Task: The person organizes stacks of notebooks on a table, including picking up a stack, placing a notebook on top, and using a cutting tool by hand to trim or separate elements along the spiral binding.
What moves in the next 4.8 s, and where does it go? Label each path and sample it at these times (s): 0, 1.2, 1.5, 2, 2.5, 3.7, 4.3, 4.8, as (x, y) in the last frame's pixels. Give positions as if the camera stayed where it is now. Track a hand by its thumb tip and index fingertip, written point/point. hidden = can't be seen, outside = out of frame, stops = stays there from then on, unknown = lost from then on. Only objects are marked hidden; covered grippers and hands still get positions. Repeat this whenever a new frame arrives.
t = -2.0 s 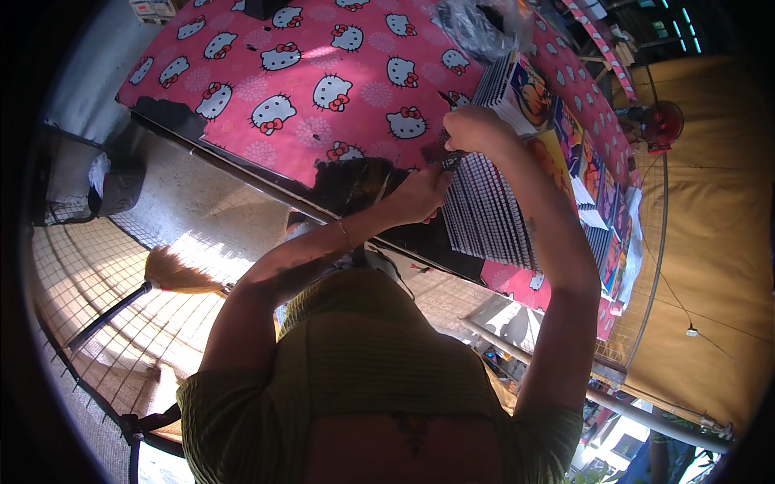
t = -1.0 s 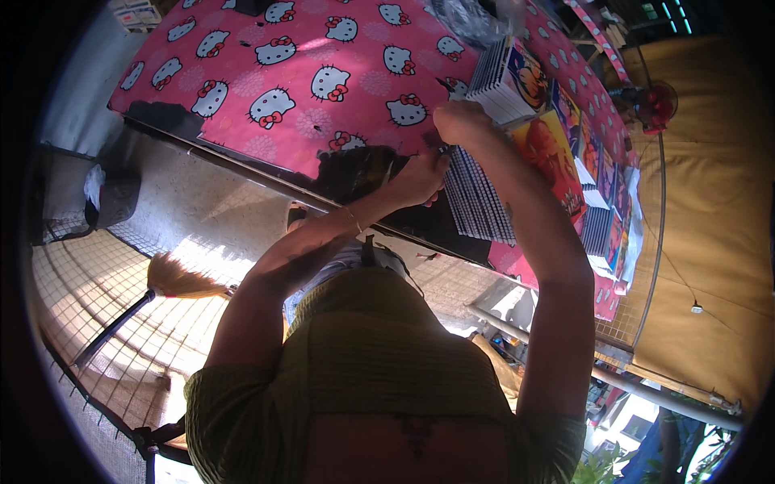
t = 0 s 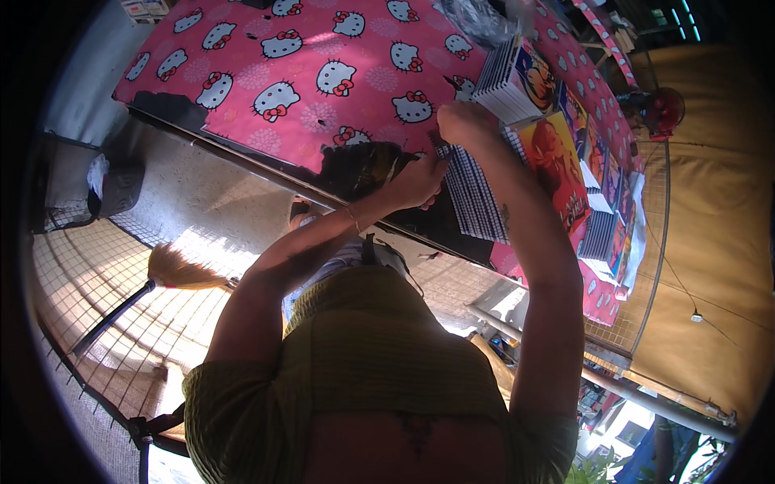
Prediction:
blue-handled cutting pliers: (437, 165) (425, 183) (428, 181) (426, 183) (426, 181) (342, 139) (323, 139) (325, 143)
left hand: (447, 165)/(442, 178) (435, 167)/(433, 178) (438, 163)/(435, 175) (436, 166)/(434, 176) (434, 159)/(436, 173) (341, 120)/(346, 129) (319, 126)/(329, 136) (321, 129)/(330, 141)
right hand: (447, 124)/(446, 122) (435, 130)/(436, 125) (434, 133)/(439, 126) (436, 130)/(436, 130) (431, 127)/(431, 125) outside (522, 24)/(533, 26) (523, 11)/(542, 10)

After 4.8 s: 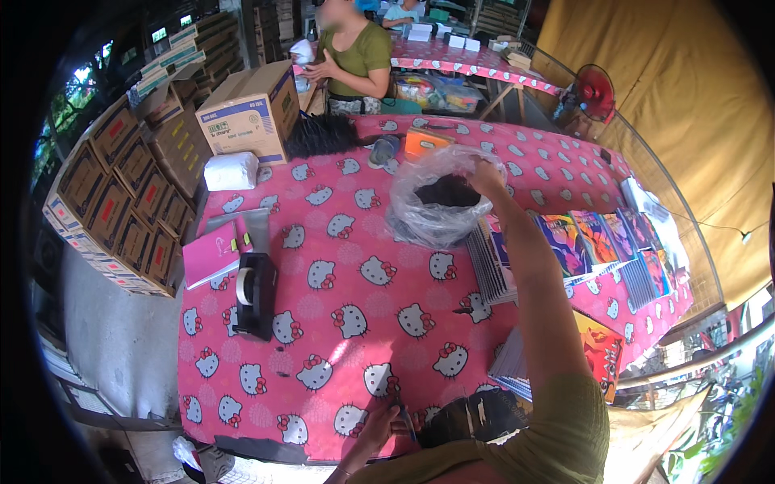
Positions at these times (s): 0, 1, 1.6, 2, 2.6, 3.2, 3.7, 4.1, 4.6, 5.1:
blue-handled cutting pliers: (403, 413) (523, 396) (519, 391) (517, 396) (519, 394) (515, 391) (509, 400) stops
left hand: (394, 406)/(405, 408) (512, 396)/(519, 391) (508, 394)/(513, 389) (510, 393)/(511, 385) (518, 400)/(508, 386) (513, 400)/(507, 392) (503, 397)/(503, 391) stops
right hand: (464, 175)/(475, 155) (539, 380)/(527, 368) (537, 373)/(532, 361) stops

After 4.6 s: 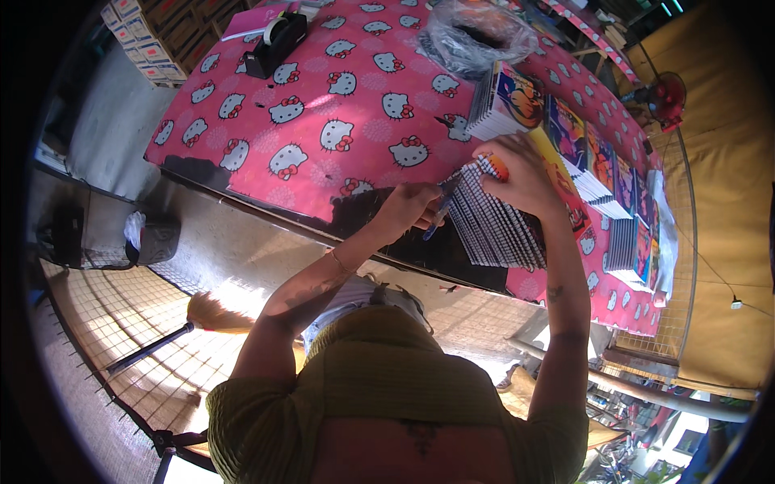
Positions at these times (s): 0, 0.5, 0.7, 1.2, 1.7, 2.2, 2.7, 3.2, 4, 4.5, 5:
blue-handled cutting pliers: (442, 204) (434, 202) (433, 195) (430, 211) (429, 195) (430, 197) (429, 194) (428, 205) (423, 206) (420, 214) (420, 216)
left hand: (436, 189)/(441, 199) (441, 189)/(440, 195) (438, 192)/(436, 189) (431, 199)/(434, 194) (434, 191)/(434, 192) (434, 196)/(436, 196) (435, 195)/(435, 192) (429, 197)/(432, 199) (431, 197)/(429, 193) (425, 196)/(429, 196) (424, 199)/(424, 205)

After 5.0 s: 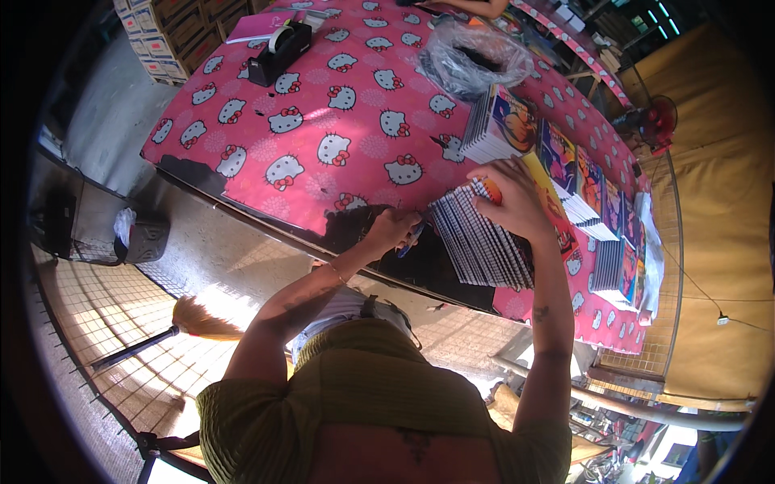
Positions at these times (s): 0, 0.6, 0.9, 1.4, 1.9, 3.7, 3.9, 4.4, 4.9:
stack of spiral notebooks with orange-yellow Glam Girl cover: (498, 232) (498, 232) (498, 232) (498, 232) (498, 232) (511, 225) (499, 214) (492, 220) (490, 206)
blue-handled cutting pliers: (414, 235) (411, 237) (413, 225) (408, 233) (409, 234) (366, 179) (366, 179) (366, 179) (361, 186)
left hand: (416, 218)/(415, 223) (415, 219)/(418, 224) (418, 217)/(414, 215) (412, 213)/(414, 224) (412, 210)/(415, 222) (451, 232)/(445, 230) (451, 234)/(445, 234) (450, 159)/(451, 159) (362, 200)/(359, 173)

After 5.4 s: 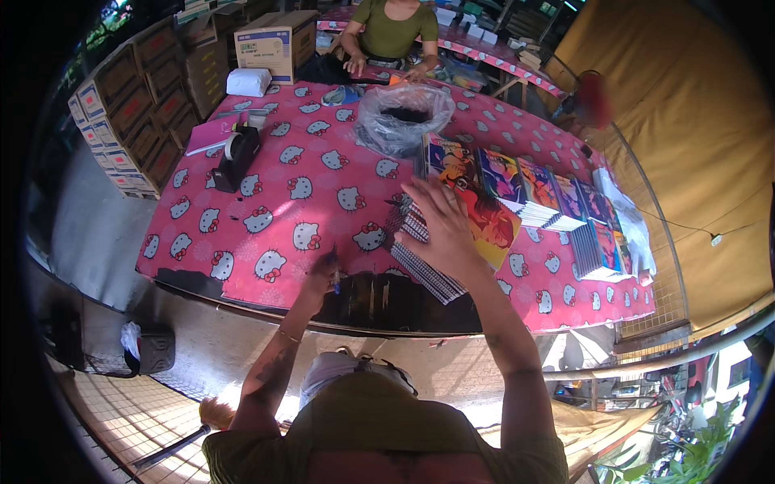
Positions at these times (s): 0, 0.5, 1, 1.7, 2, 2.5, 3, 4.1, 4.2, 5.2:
blue-handled cutting pliers: (333, 269) (351, 251) (395, 237) (397, 247) (390, 243) (388, 249) (385, 253) (383, 252) (383, 252) (381, 269)
left hand: (333, 264)/(337, 260) (372, 249)/(379, 247) (407, 223)/(415, 231) (406, 227)/(411, 232) (409, 230)/(414, 235) (407, 230)/(412, 236) (405, 232)/(411, 240) (409, 239)/(409, 249) (409, 239)/(409, 249) (407, 249)/(408, 258)
right hand: (402, 232)/(411, 186) (400, 210)/(405, 197) (403, 200)/(403, 194) (401, 202)/(400, 191) (402, 196)/(402, 185) (398, 207)/(409, 200) (399, 212)/(410, 202) (399, 215)/(407, 202) (399, 215)/(407, 201) (390, 211)/(396, 205)

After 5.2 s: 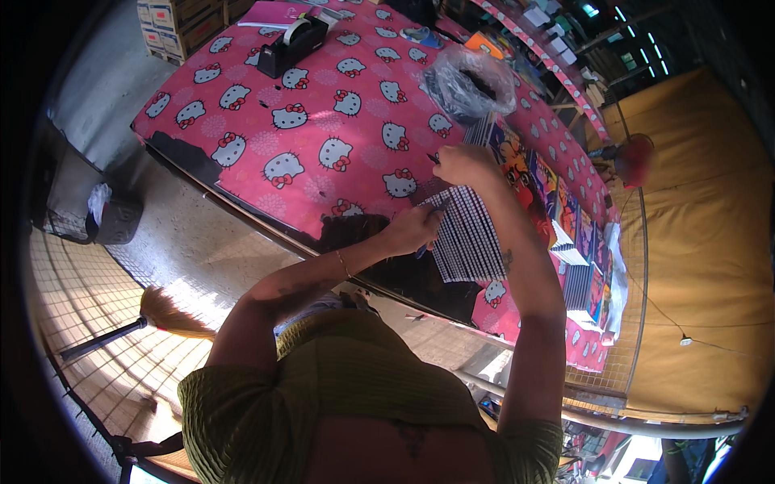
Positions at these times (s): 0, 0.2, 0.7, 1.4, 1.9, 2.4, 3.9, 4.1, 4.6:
left hand: (443, 214)/(436, 223) (443, 208)/(436, 216) (441, 208)/(436, 214) (436, 215)/(431, 225) (438, 208)/(431, 215) (434, 210)/(429, 220) (427, 220)/(423, 230) stops
right hand: (443, 169)/(449, 165) (444, 177)/(448, 170) (446, 174)/(444, 172) (437, 176)/(438, 173) (433, 181)/(436, 172) (429, 182)/(434, 175) (424, 185)/(428, 180) stops

